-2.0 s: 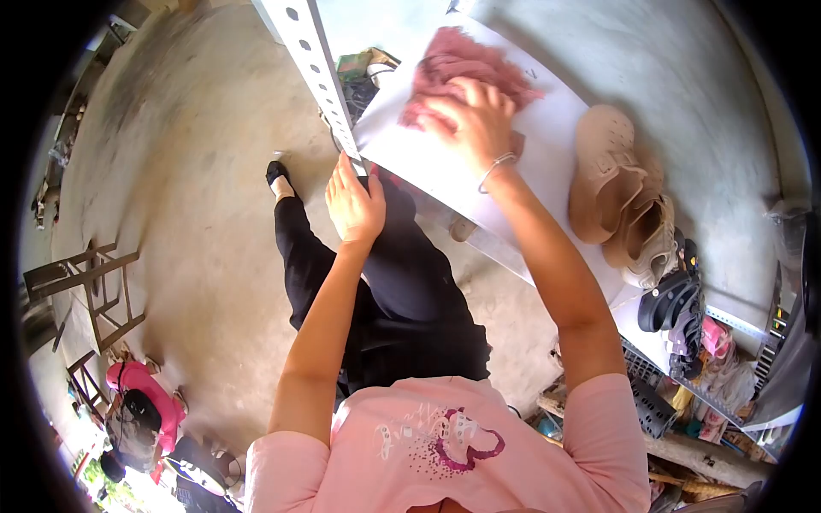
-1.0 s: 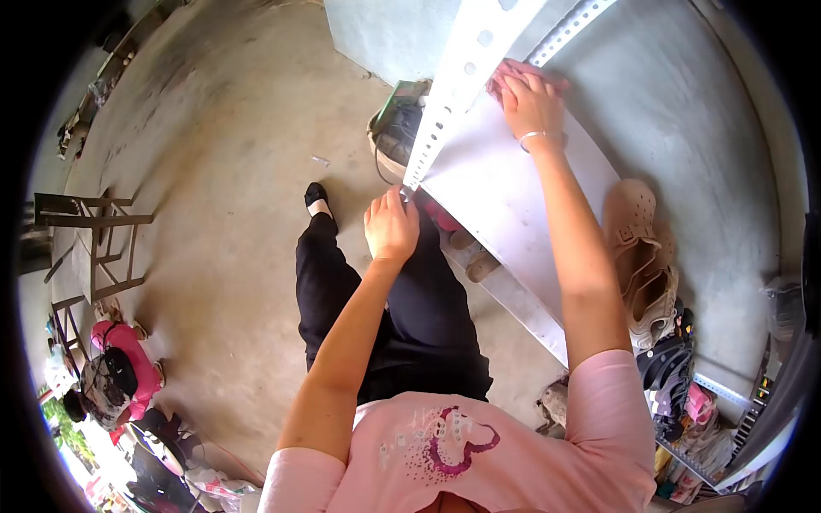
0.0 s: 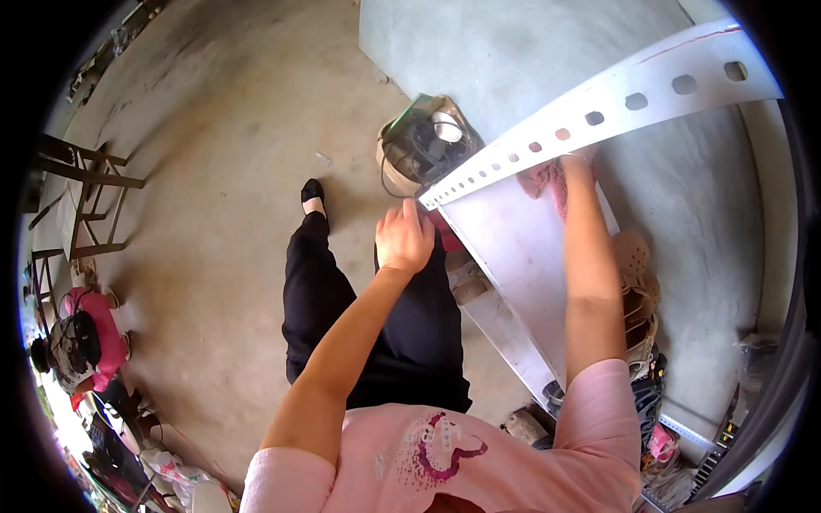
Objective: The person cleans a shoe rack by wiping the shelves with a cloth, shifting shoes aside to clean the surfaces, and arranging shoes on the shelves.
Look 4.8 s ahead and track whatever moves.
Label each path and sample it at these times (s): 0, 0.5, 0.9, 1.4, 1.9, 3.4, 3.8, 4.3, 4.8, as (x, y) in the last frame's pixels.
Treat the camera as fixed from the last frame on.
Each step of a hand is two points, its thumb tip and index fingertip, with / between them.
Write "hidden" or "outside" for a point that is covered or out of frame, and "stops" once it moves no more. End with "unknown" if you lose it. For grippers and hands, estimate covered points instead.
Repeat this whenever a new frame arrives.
pink cloth: (545, 180) (524, 228) (526, 263) (570, 188) (539, 314) (521, 296) (517, 283) (516, 276) (528, 276)
left hand: (426, 220)/(414, 209) (424, 225)/(413, 217) (426, 228)/(415, 213) (425, 223)/(413, 211) (417, 226)/(406, 215) (429, 228)/(419, 214) (423, 228)/(409, 219) (415, 230)/(403, 216) (409, 231)/(398, 217)
right hand: (558, 110)/(559, 111) (524, 172)/(526, 170) (501, 270)/(515, 230) (569, 167)/(589, 155) (522, 333)/(529, 311) (500, 294)/(520, 279) (517, 271)/(533, 257) (516, 256)/(535, 245) (522, 259)/(540, 249)

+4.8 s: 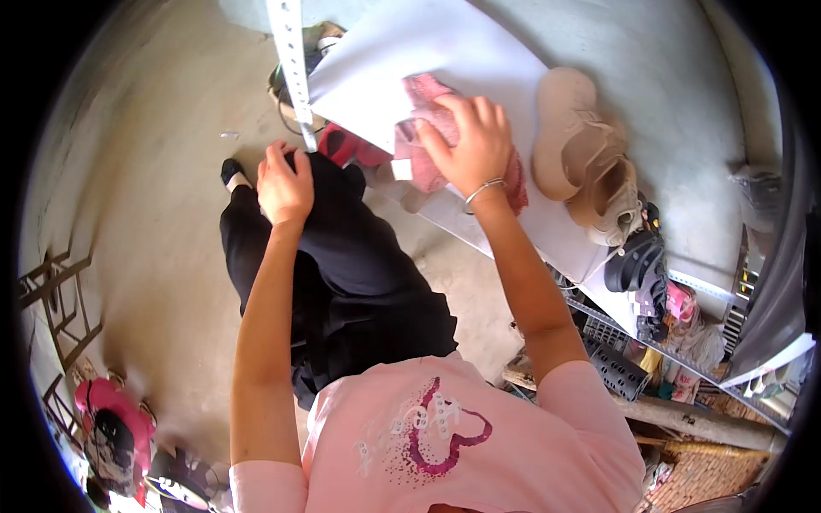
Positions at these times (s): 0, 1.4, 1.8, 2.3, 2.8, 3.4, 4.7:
pink cloth: (443, 139) (462, 145) (457, 142) (457, 143) (455, 142) (456, 142) (419, 33)
left hand: (300, 152)/(285, 144) outside outside outside outside outside outside/(309, 4)
right hand: (427, 122)/(443, 103) (433, 126)/(450, 108) (432, 126)/(450, 107) (434, 126)/(450, 110) (431, 127)/(446, 107) (431, 126)/(447, 109) (378, 14)/(382, 0)

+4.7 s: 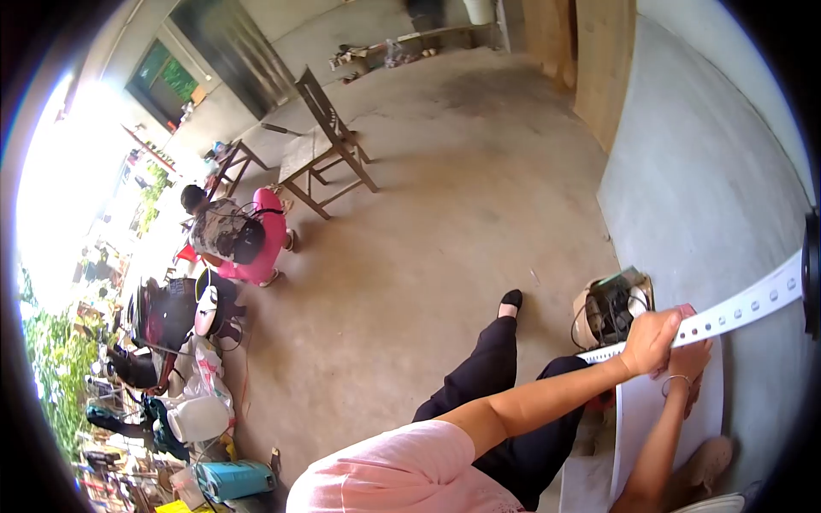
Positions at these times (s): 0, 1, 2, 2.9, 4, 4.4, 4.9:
pink cloth: (686, 363) (695, 374) (676, 389) (676, 385) (675, 390) stops
right hand: (682, 332)/(689, 323) (708, 368)/(720, 367) (690, 378)/(703, 377) stops

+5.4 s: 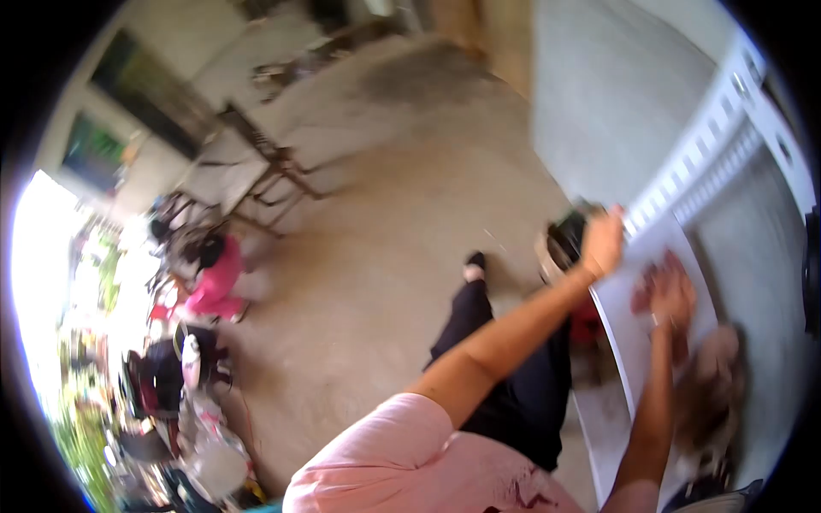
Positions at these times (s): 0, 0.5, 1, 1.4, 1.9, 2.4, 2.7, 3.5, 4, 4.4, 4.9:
pink cloth: (657, 292) (641, 304) (664, 267) (637, 322) (588, 506) (664, 360) (671, 314) (642, 412) (646, 505) (688, 430) (680, 395)
beige clog: (712, 366) (712, 366) (712, 366) (712, 366) (712, 366) (712, 366) (712, 366) (712, 366) (712, 366) (711, 370) (692, 325)
beige clog: (708, 413) (708, 413) (708, 413) (708, 413) (708, 413) (708, 413) (708, 413) (708, 413) (708, 413) (730, 396) (713, 343)
left hand: (618, 217)/(619, 222) (612, 201)/(622, 235) stops
right hand: (661, 274)/(674, 263) (634, 283)/(638, 271) (656, 231)/(665, 223) (620, 300)/(632, 289) (608, 485)/(621, 480) (661, 395)/(685, 374) (661, 331)/(680, 310) (624, 430)/(642, 418) outside/(662, 510) (715, 397)/(713, 410) (704, 348)/(703, 349)

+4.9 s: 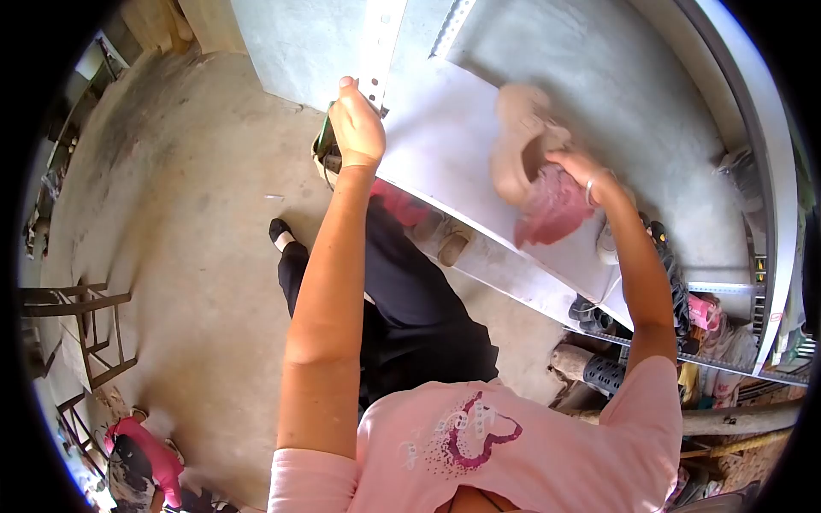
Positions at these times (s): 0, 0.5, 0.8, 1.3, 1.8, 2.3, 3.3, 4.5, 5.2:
pink cloth: (554, 208) (484, 184) (561, 258) (563, 165) (584, 187) (596, 345) (592, 168) (565, 263) (607, 258)
beige clog: (518, 141) (454, 116) stops
beige clog: (554, 144) (511, 127) (506, 148) stops
white sneaker: (608, 241) (608, 241) (608, 241) (608, 241) (608, 241) (608, 241) (608, 241) (601, 186) (547, 175)
right hand: (547, 153)/(547, 154) (496, 142)/(507, 140) (593, 233)/(596, 237) (555, 186)/(559, 166) (579, 202)/(590, 184) (621, 323)/(622, 316) (580, 165)/(585, 153) (585, 229)/(600, 216) (652, 238)/(652, 239)

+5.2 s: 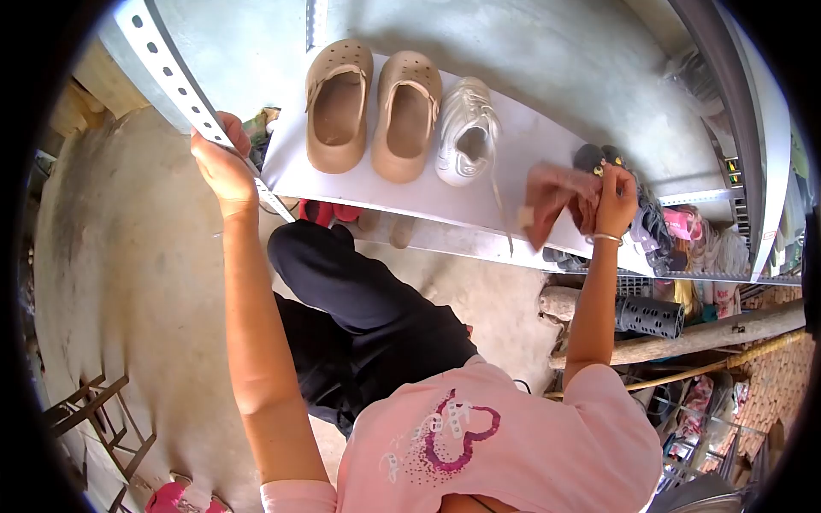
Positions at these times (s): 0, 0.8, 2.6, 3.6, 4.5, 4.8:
pink cloth: (558, 203) (538, 113) (527, 195) (432, 230) (543, 260) (428, 221)
right hand: (604, 169)/(605, 169) (523, 106)/(527, 93) (508, 149)/(505, 135) (465, 237)/(451, 223) (559, 253)/(557, 248) (447, 230)/(437, 214)

